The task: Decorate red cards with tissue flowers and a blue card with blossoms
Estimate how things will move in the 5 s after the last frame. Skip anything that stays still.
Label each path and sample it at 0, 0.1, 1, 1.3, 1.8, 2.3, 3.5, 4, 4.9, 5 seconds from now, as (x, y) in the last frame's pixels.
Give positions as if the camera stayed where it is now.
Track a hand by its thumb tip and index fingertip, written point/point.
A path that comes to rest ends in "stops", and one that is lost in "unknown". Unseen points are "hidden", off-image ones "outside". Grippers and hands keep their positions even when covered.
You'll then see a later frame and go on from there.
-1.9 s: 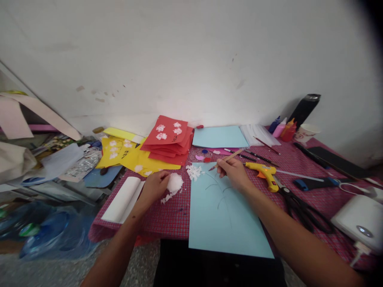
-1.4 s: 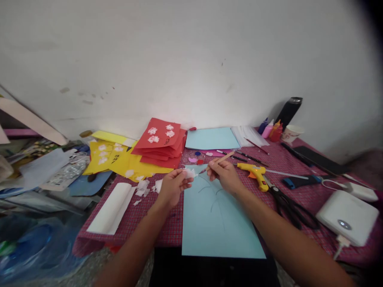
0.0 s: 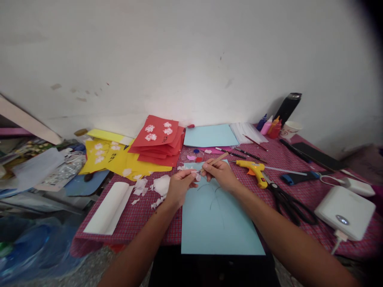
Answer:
tan wooden pencil: (215, 162) (215, 162) (214, 162) (214, 163) (214, 163) (212, 164) (220, 157) (218, 158) (223, 164) (222, 164)
small white tissue piece: (198, 175) (198, 175) (201, 174) (202, 174) (201, 175) (202, 178) (185, 165) hidden hidden hidden
left hand: (197, 174)/(197, 171) (198, 174)/(198, 172) (199, 175)/(199, 174) (200, 175)/(200, 175) (201, 177)/(202, 176) (202, 179)/(204, 177) (185, 165)/(186, 162) (165, 173)/(166, 170) (252, 254)/(243, 247) (252, 254)/(243, 248)
right hand: (204, 164)/(204, 170) (204, 165)/(203, 170) (205, 167)/(206, 172) (205, 170)/(203, 168) (203, 167)/(203, 170) (201, 167)/(204, 174) (214, 155)/(214, 162) (212, 156)/(212, 165) (213, 158)/(211, 158) (213, 159)/(210, 159)

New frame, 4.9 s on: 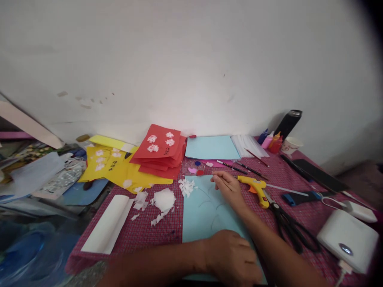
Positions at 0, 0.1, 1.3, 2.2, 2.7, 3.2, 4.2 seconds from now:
tan wooden pencil: (225, 183) (224, 182) (232, 221) (260, 232) stops
yellow hot glue gun: (256, 185) (256, 185) (256, 185) (256, 185) (257, 183) (257, 186) (236, 188)
right hand: (216, 176)/(213, 175) (216, 177)/(212, 176) (223, 220)/(215, 209) (264, 205)/(258, 201) (259, 191)/(264, 193) (251, 200)/(251, 197) (229, 195)/(230, 200)

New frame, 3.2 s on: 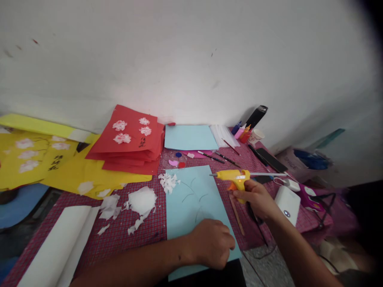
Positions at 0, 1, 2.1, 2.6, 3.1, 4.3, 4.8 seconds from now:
yellow hot glue gun: (237, 176) (218, 179) (215, 180) (215, 179) (211, 176) (232, 166) (251, 164)
right hand: (233, 191)/(232, 187) (214, 188)/(213, 191) (211, 189)/(211, 189) (211, 187)/(213, 191) (209, 185)/(210, 187) (228, 170)/(231, 180) (248, 167)/(243, 176)

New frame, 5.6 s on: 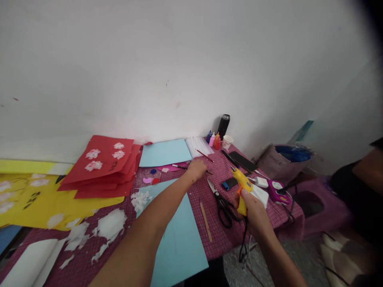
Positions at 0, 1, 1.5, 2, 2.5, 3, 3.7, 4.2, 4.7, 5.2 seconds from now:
yellow hot glue gun: (242, 180) (200, 176) (193, 178) stops
dark patterned pencil: (183, 167) (182, 188) (178, 189) stops
small white tissue petal: hidden hidden hidden hidden hidden (149, 195) (151, 197) (152, 198) (171, 192) (169, 193)
left hand: (205, 167)/(205, 169) (181, 200)/(186, 197) (180, 225)/(183, 223) (136, 201)/(143, 195) (135, 188)/(140, 183) (140, 190)/(145, 186) (150, 198)/(154, 200) (151, 200)/(154, 203) (153, 207)/(156, 205) (154, 209)/(155, 208)
right hand: (242, 190)/(236, 200) (198, 180)/(202, 190) (192, 180)/(198, 186) unknown

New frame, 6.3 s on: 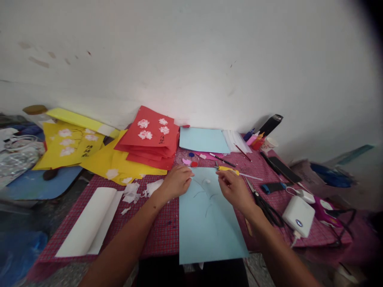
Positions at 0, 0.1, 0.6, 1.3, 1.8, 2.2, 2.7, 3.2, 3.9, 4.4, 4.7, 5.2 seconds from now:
small white tissue petal: hidden hidden hidden (190, 176) (189, 172) (200, 180) (203, 183) (202, 182) (204, 192) (206, 190) (204, 188) (202, 187)
left hand: (190, 179)/(194, 177) (183, 172)/(188, 169) (181, 173)/(184, 172) (190, 179)/(191, 180) (189, 171)/(190, 172) (199, 179)/(200, 181) (203, 186)/(203, 184) (203, 182)/(202, 184) (204, 193)/(202, 197) (207, 192)/(205, 191) (205, 189)/(203, 187) (203, 187)/(201, 186)
right hand: (220, 180)/(214, 175) (218, 185)/(213, 183) (214, 196)/(211, 199) (215, 197)/(211, 199) (214, 196)/(211, 198) (204, 185)/(201, 180) (206, 183)/(204, 186) (207, 186)/(204, 187) (206, 190)/(205, 190) (206, 190)/(207, 191) (206, 191)/(204, 191) (235, 181)/(236, 182)

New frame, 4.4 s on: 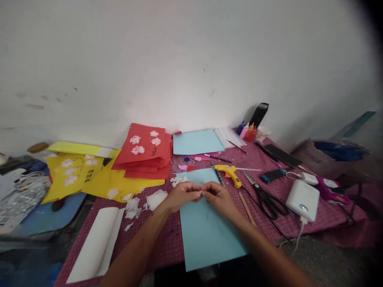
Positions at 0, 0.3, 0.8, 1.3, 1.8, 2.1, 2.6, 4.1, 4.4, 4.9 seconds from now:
yellow hot glue gun: (229, 170) (229, 170) (228, 170) (232, 165) (225, 168) (220, 167) (218, 167) (218, 168) (219, 169) (223, 171)
right hand: (202, 192)/(204, 193) (202, 193)/(201, 193) (233, 177)/(234, 179) (235, 175)/(233, 169) (225, 176)/(231, 172) (223, 174)/(226, 169) (223, 174)/(225, 170) (224, 175)/(227, 173) (226, 175)/(227, 173) (229, 178)/(230, 176)

